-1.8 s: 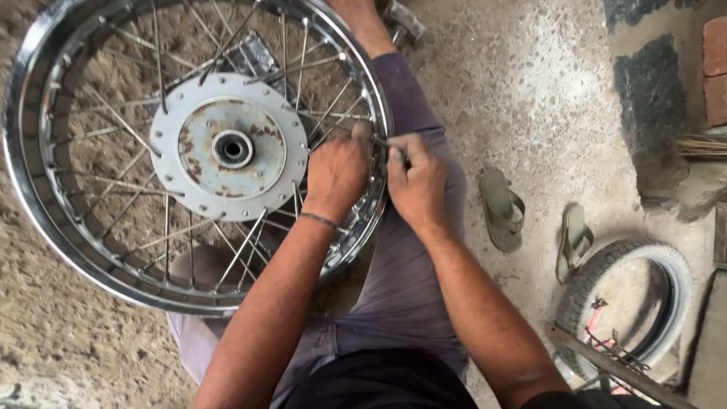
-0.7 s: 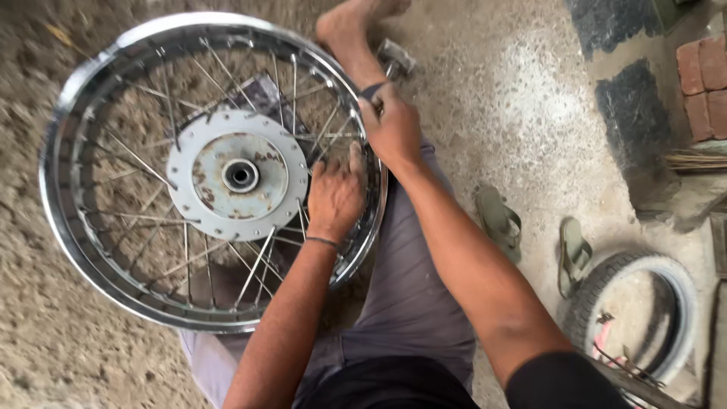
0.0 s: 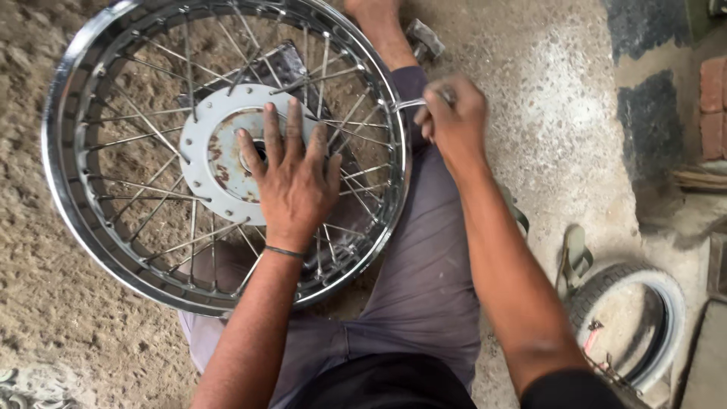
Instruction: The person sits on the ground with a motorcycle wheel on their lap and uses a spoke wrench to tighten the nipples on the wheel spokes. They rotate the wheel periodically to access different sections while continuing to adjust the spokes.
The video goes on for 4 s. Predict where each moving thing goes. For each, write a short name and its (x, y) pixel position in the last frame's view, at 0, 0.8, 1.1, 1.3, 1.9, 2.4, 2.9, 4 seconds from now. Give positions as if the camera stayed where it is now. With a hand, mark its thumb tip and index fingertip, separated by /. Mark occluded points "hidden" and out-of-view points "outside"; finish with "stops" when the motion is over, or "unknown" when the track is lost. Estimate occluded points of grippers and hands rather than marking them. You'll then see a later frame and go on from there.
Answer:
chrome spoked motorcycle wheel: (247, 153) (257, 145) (258, 142) (261, 144) (265, 137) (279, 135) (272, 142) (270, 144)
small metal spoke wrench: (423, 101) (406, 165) (410, 147) (412, 134) (418, 100) (447, 127) (404, 172) (406, 189)
left hand: (335, 152)/(317, 123) (386, 243)/(382, 217) (385, 237)/(377, 212) (381, 240)/(380, 198) (378, 245)/(380, 202) (390, 254)/(380, 225) (363, 174)/(369, 146) (362, 179)/(369, 150)
right hand: (421, 93)/(421, 92) (401, 149)/(405, 151) (378, 151)/(391, 146) (376, 142)/(393, 149) (419, 76)/(428, 98) (441, 127)/(438, 123) (394, 174)/(399, 162) (394, 194)/(398, 184)

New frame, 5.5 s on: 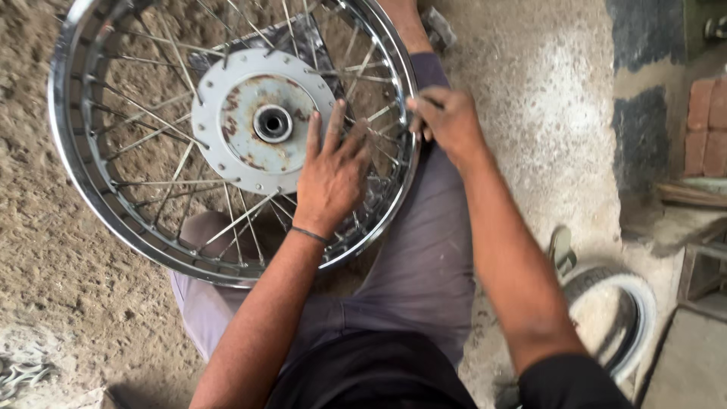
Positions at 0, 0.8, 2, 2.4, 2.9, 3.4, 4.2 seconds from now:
small metal spoke wrench: (423, 105) (378, 181) (416, 111) (384, 177) (415, 107) (408, 153) (414, 102)
right hand: (407, 110)/(407, 118) (376, 191)/(380, 176) (410, 105)/(406, 110) (374, 179)/(380, 172) (409, 100)/(406, 105) (394, 153)/(402, 147) (409, 95)/(407, 101)

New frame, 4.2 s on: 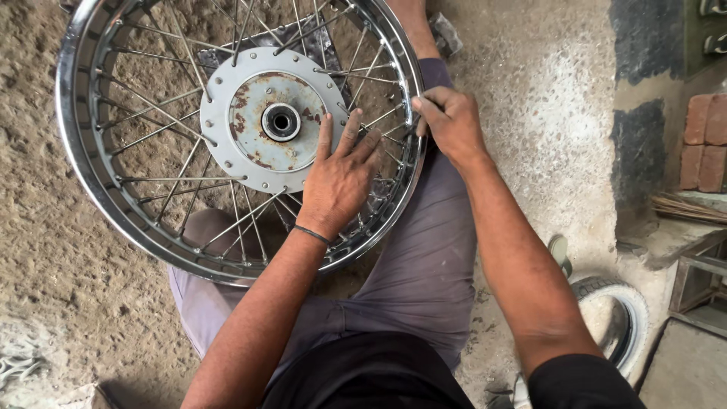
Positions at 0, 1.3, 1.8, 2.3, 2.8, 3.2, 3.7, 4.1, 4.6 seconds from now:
chrome spoked motorcycle wheel: (275, 120) (267, 121) (284, 175) (294, 139) (304, 124) (293, 124) stops
small metal spoke wrench: (424, 107) (447, 132) (469, 141) (486, 136) (445, 191) (429, 185) (426, 178) (439, 130) (430, 172)
left hand: (368, 172)/(379, 150) (356, 183)/(372, 154) (397, 169)/(397, 157) (395, 173)/(384, 177) (352, 157)/(348, 149) (329, 141)/(321, 114) stops
right hand: (418, 100)/(417, 106) (474, 117)/(458, 126) (503, 123)/(480, 134) (517, 127)/(494, 134) (434, 198)/(439, 185) (420, 194)/(428, 183) (421, 188)/(425, 180) (428, 123)/(427, 124) (437, 172)/(434, 167)

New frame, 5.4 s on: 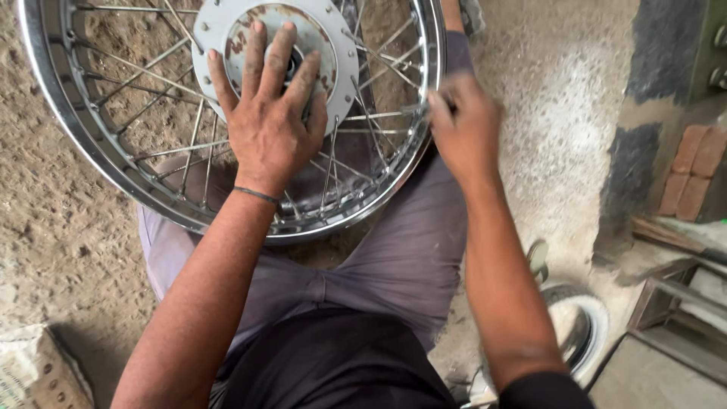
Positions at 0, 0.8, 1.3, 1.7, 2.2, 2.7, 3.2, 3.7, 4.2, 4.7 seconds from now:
chrome spoked motorcycle wheel: (275, 64) (272, 58) (275, 53) (276, 50) (280, 43) (278, 46) (276, 50) (280, 56) stops
small metal spoke wrench: (429, 107) (415, 153) (436, 126) (449, 109) (413, 156) (405, 160) (433, 115) (423, 153) (420, 84) (420, 155)
right hand: (431, 96)/(434, 92) (416, 164)/(417, 156) (430, 121)/(427, 114) (448, 110)/(451, 108) (409, 163)/(416, 162) (400, 170)/(405, 168) (438, 108)/(439, 107) (423, 154)/(426, 152) (422, 84)/(426, 78) (418, 154)/(425, 153)

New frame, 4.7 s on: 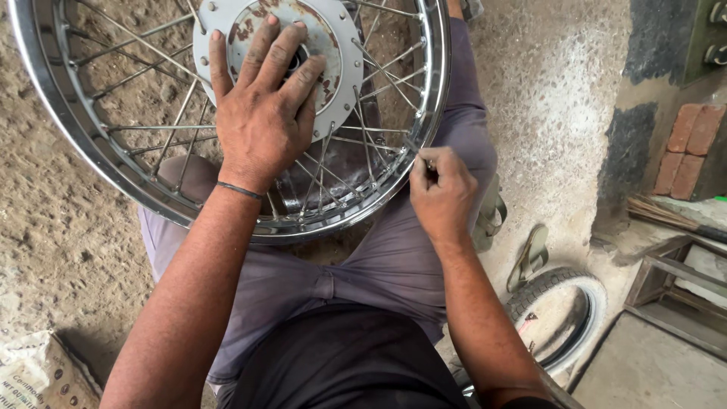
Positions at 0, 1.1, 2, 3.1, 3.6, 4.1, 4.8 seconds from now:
small metal spoke wrench: (419, 157) (423, 140) (440, 114) (422, 137) (447, 81) (426, 149) (435, 99)
left hand: (308, 84)/(316, 67) (308, 84)/(316, 65) (310, 81)/(314, 70) (306, 80)/(319, 68) (308, 81)/(316, 68) (308, 82)/(317, 72) (316, 73)/(286, 31)
right hand: (418, 156)/(424, 155) (425, 144)/(429, 143) (443, 118)/(444, 117) (422, 145)/(426, 143) (442, 75)/(444, 77) (425, 146)/(429, 144) (427, 92)/(435, 94)

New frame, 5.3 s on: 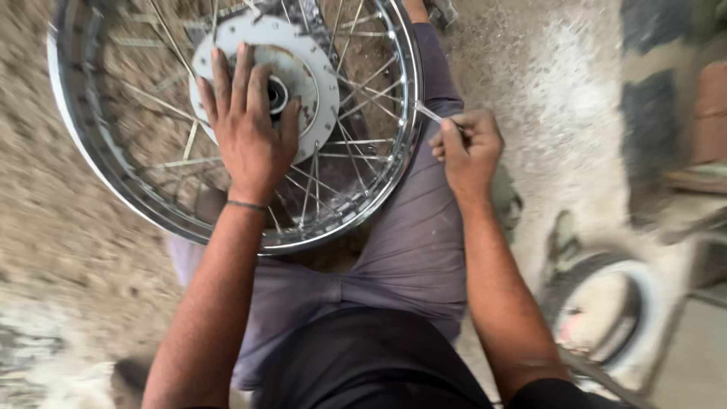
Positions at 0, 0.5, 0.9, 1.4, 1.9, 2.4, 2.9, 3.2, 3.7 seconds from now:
chrome spoked motorcycle wheel: (264, 93) (286, 104) (262, 91) (258, 78) (261, 79) (272, 75) (277, 80) (280, 77) (271, 76)
small metal spoke wrench: (440, 120) (468, 124) (454, 118) (442, 112) (423, 136) (410, 143) (407, 139) (435, 77) (423, 128)
left hand: (295, 99)/(266, 66) (407, 131)/(403, 128) (395, 118)/(386, 114) (386, 120)/(388, 110) (341, 55)/(322, 6) (342, 49)/(327, 25) (339, 55)/(332, 28) (343, 58)/(332, 28) (340, 52)/(323, 24)
right hand: (450, 116)/(456, 121) (480, 127)/(484, 134) (468, 123)/(472, 130) (450, 124)/(454, 119) (427, 140)/(431, 134) (410, 150)/(412, 140) (401, 152)/(403, 142) (429, 80)/(430, 76) (421, 127)/(430, 124)

